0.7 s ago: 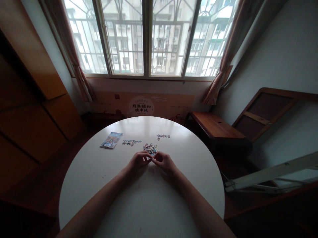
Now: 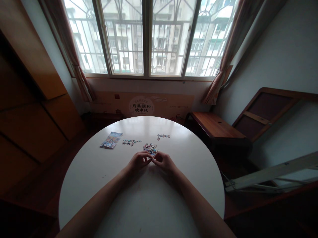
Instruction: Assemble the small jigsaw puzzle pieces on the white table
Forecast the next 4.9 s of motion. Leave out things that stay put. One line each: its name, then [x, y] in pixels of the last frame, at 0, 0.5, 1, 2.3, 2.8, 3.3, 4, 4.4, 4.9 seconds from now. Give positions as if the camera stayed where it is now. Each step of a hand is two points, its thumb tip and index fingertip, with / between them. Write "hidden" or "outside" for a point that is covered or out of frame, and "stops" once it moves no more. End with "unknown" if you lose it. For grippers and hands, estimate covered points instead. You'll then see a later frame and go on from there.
small jigsaw piece: [152, 157] [152, 157] [151, 157] [151, 157] [151, 157] [140, 151] [135, 148] [136, 146] [136, 145]
left hand: [152, 161]/[153, 160] [152, 161]/[153, 160] [151, 161]/[153, 160] [151, 161]/[153, 160] [152, 160]/[154, 160] [140, 152]/[142, 152] [135, 152]/[137, 152] [139, 151]/[138, 148] [141, 151]/[137, 148]

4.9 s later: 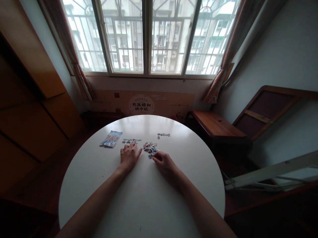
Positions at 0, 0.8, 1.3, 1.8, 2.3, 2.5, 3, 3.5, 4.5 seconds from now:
left hand: [141, 149]/[137, 147] [140, 150]/[137, 144] [140, 151]/[138, 144] [140, 151]/[138, 144] [139, 150]/[136, 154] stops
right hand: [154, 159]/[153, 160] [153, 158]/[153, 160] [153, 159]/[153, 160] [153, 159]/[153, 160] [153, 159]/[153, 160] [153, 159]/[153, 160] [155, 156]/[153, 156] [160, 154]/[159, 152] [160, 155]/[158, 153]

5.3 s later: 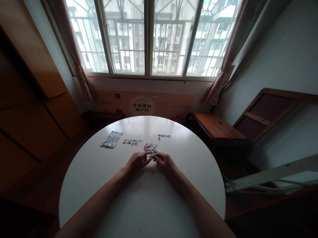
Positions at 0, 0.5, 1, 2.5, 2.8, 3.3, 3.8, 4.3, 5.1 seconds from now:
left hand: [150, 159]/[152, 154] [151, 160]/[154, 156] [150, 158]/[151, 155] [149, 159]/[151, 160] [151, 160]/[151, 157] [149, 159]/[150, 160] [150, 159]/[150, 161] [150, 159]/[150, 161] [152, 160]/[151, 158]

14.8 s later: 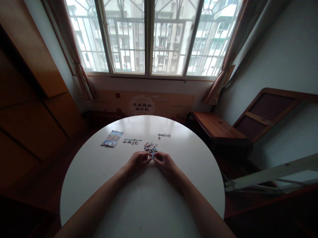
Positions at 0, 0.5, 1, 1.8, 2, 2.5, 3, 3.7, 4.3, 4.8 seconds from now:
small blue jigsaw piece: [153, 155] [153, 155] [152, 154] [152, 155] [152, 156] [146, 152] [140, 149] [141, 147] [140, 144] [140, 144]
left hand: [150, 159]/[152, 157] [151, 159]/[153, 156] [152, 159]/[151, 157] [152, 160]/[154, 159] [152, 159]/[154, 160] [145, 155]/[148, 155] [141, 151]/[139, 154] [146, 154]/[141, 152] [147, 154]/[142, 147] [144, 151]/[141, 149]

